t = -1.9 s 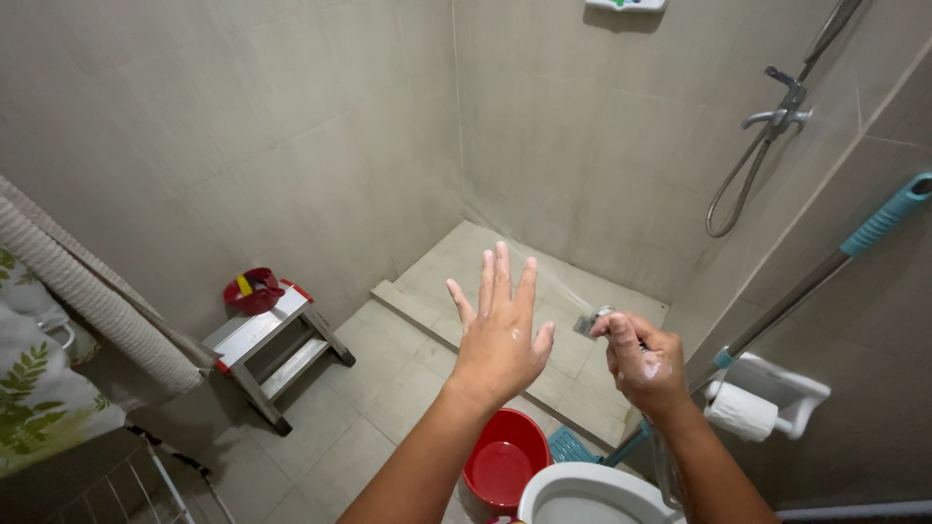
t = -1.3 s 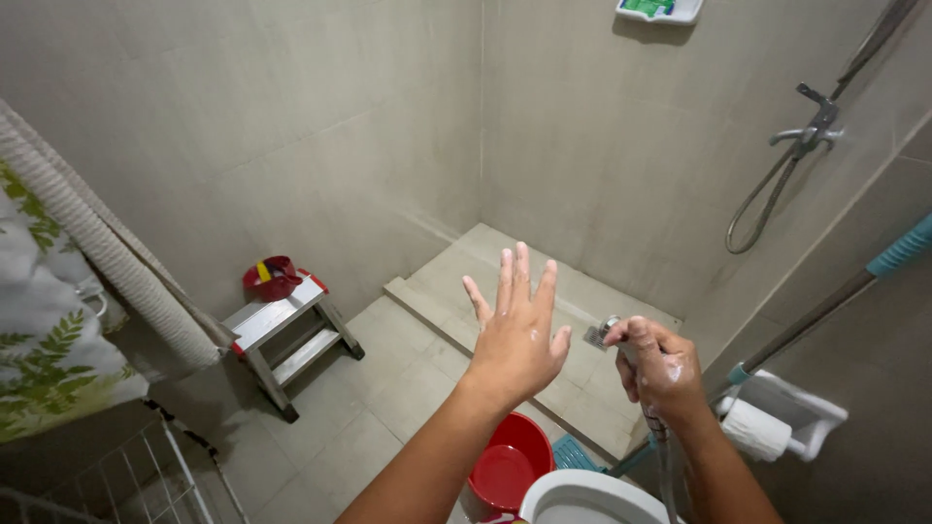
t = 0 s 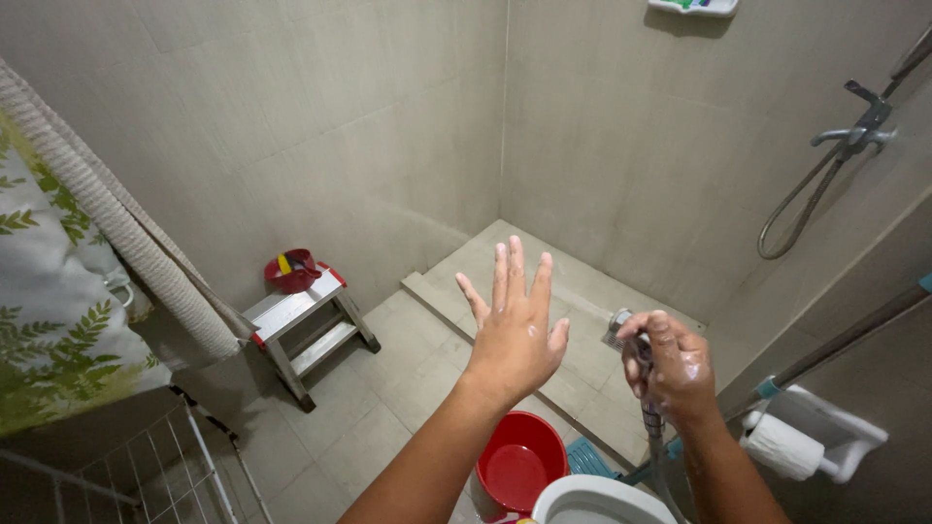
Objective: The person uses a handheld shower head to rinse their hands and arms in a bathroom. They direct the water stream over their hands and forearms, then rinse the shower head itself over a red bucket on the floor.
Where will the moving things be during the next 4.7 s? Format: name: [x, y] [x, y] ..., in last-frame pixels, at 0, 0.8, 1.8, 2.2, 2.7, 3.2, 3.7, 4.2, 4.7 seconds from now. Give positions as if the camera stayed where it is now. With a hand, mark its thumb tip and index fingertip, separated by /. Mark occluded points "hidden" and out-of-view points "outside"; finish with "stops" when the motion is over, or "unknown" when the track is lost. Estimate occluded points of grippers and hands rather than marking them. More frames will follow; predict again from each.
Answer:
chrome handheld sprayer with hose: [636, 346] [635, 352] [661, 326] [651, 331] [652, 326] [632, 302] [638, 300] [639, 303] [647, 328]
left hand: [564, 327]/[542, 259] [561, 324]/[534, 251] [563, 322]/[537, 251] [564, 326]/[540, 252] [562, 329]/[540, 256] [558, 333]/[543, 258] [558, 328]/[558, 250] [559, 322]/[546, 238] [554, 328]/[544, 247]
right hand: [659, 316]/[624, 337] [658, 322]/[621, 344] [675, 315]/[648, 326] [667, 325]/[641, 333] [659, 328]/[638, 334] [629, 298]/[612, 310] [628, 286]/[614, 299] [626, 291]/[612, 300] [627, 317]/[619, 326]

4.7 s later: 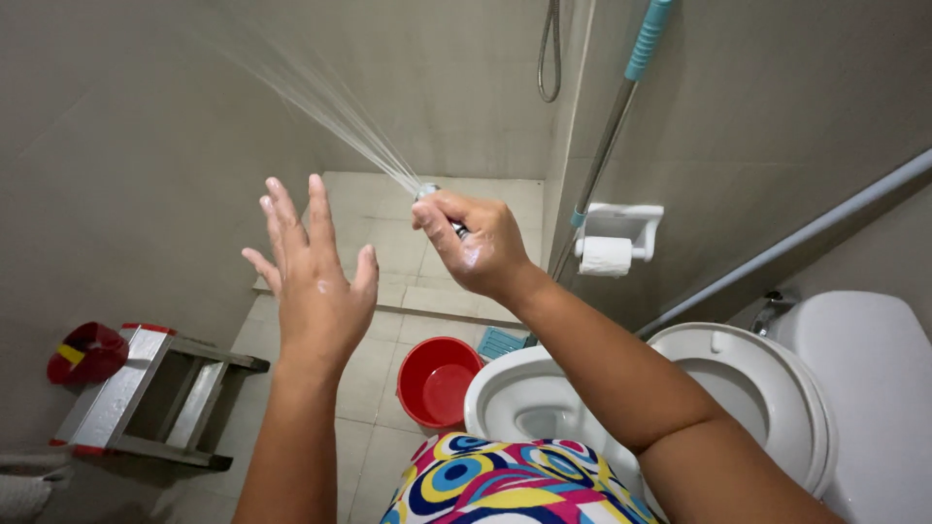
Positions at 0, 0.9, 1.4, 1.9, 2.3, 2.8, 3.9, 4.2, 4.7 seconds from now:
chrome handheld sprayer with hose: [443, 213] [442, 241] [473, 196] [441, 246] [453, 252] [453, 270] [482, 262] [475, 263] [464, 264]
left hand: [373, 256]/[313, 181] [376, 270]/[328, 196] [393, 280]/[355, 203] [394, 276]/[353, 198] [383, 274]/[341, 201] [390, 292]/[368, 232] [410, 300]/[392, 245] [405, 304]/[387, 251] [400, 309]/[382, 256]
right hand: [417, 212]/[421, 224] [420, 247]/[417, 254] [451, 197]/[449, 203] [416, 250]/[416, 253] [435, 258]/[436, 266] [437, 275]/[439, 287] [471, 256]/[469, 278] [461, 259]/[461, 279] [453, 259]/[453, 285]

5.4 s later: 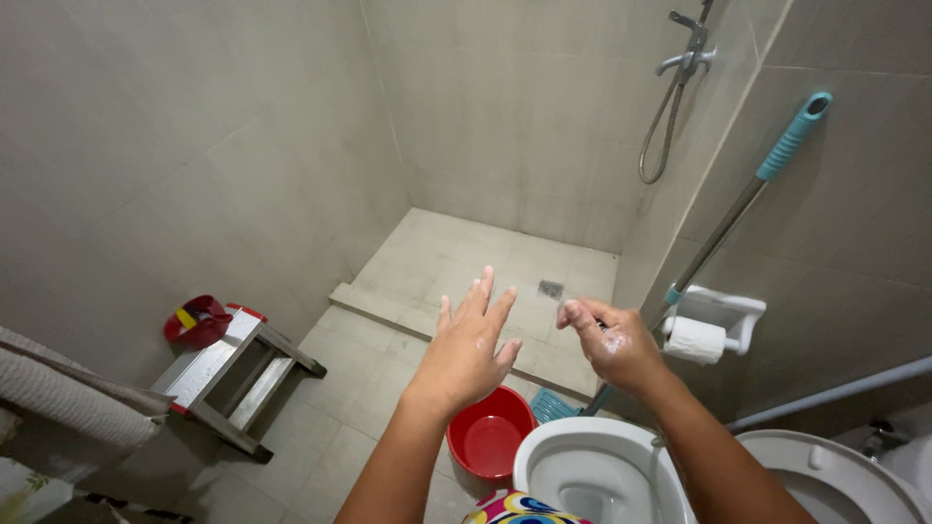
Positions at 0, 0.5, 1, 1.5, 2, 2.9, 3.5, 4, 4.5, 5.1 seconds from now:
chrome handheld sprayer with hose: [580, 316] [595, 310] [621, 309] [649, 299] [638, 301] [606, 317] [596, 317] [598, 312] [604, 306] [611, 300]
left hand: [515, 346]/[510, 290] [517, 349]/[513, 290] [525, 344]/[519, 275] [529, 342]/[523, 274] [533, 337]/[527, 266] [526, 341]/[522, 276] [520, 341]/[513, 277] stops
right hand: [568, 306]/[561, 326] [585, 305]/[575, 320] [616, 309]/[599, 319] [645, 298]/[628, 309] [640, 306]/[618, 312] [597, 307]/[588, 325] [586, 311]/[575, 325] [590, 307]/[577, 317] [599, 307]/[584, 314] [612, 304]/[592, 309]

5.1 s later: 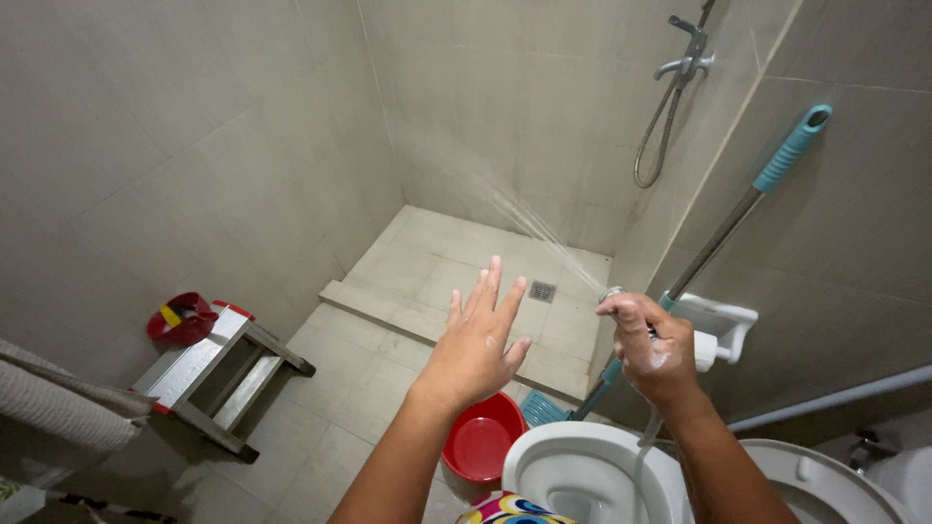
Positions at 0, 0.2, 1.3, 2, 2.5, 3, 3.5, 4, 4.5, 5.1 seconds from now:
chrome handheld sprayer with hose: [622, 306] [619, 308] [596, 255] [606, 257] [609, 267] [604, 292] [619, 293] [642, 301] [649, 313] [637, 354]
left hand: [526, 345]/[521, 280] [527, 344]/[522, 277] [501, 299]/[479, 230] [500, 290]/[480, 223] [504, 302]/[492, 251] [504, 315]/[495, 269] [504, 311]/[497, 269] [514, 313]/[506, 270] [520, 317]/[513, 273] [512, 338]/[506, 298]
right hand: [624, 310]/[602, 314] [618, 313]/[597, 316] [587, 251]/[571, 261] [601, 252]/[584, 264] [598, 258]/[588, 271] [583, 277]/[577, 299] [598, 278]/[596, 295] [626, 283]/[626, 304] [631, 298]/[626, 314] [609, 351]/[608, 340]

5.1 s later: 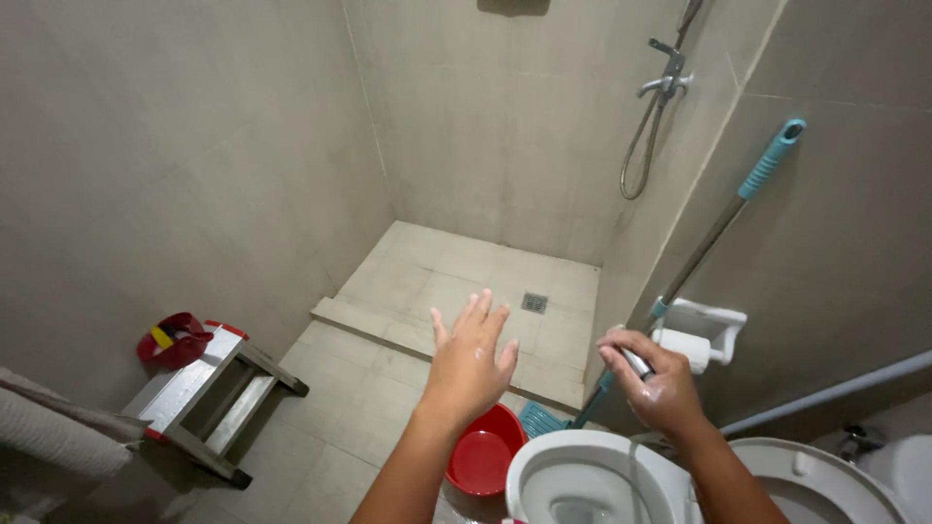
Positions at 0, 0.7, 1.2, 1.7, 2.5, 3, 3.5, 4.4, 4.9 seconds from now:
chrome handheld sprayer with hose: [632, 358] [616, 375] [600, 387] [612, 365] [599, 343] [542, 338] [524, 352] [534, 388] [521, 393]
left hand: [511, 347]/[504, 309] [469, 353]/[458, 311] [433, 368]/[423, 326] [440, 353]/[428, 314] [472, 325]/[465, 288] [474, 336]/[471, 286] [465, 347]/[457, 301] [473, 379]/[470, 327] [458, 390]/[454, 339]
right hand: [604, 357]/[603, 346] [590, 377]/[589, 358] [573, 388]/[581, 354] [587, 366]/[598, 337] [574, 358]/[576, 341] [516, 343]/[521, 329] [497, 353]/[503, 343] [509, 392]/[514, 375] [495, 400]/[501, 385]

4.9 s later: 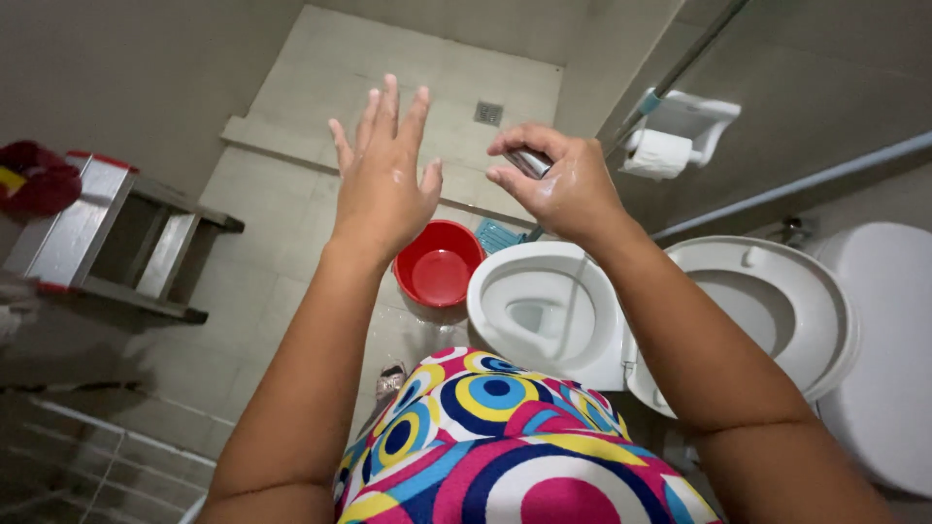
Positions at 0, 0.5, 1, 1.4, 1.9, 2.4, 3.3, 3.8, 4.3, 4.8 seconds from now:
chrome handheld sprayer with hose: [527, 160] [520, 181] [528, 179] [532, 187] [540, 199] [566, 208] [565, 215] [563, 212] [561, 213] [580, 221]
left hand: [435, 171]/[422, 91] [424, 178]/[412, 118] [436, 193]/[427, 138] [448, 198]/[442, 141] [456, 201]/[450, 141] [454, 202]/[450, 144] [456, 201]/[449, 140] [455, 201]/[449, 142] [472, 208]/[471, 140] [462, 197]/[460, 132]
right hand: [490, 175]/[498, 153] [484, 198]/[499, 181] [492, 196]/[504, 179] [493, 206]/[502, 193] [501, 220]/[511, 209] [524, 229]/[535, 219] [526, 236]/[539, 230] [522, 232]/[537, 226] [519, 231]/[533, 221] [542, 236]/[561, 227]

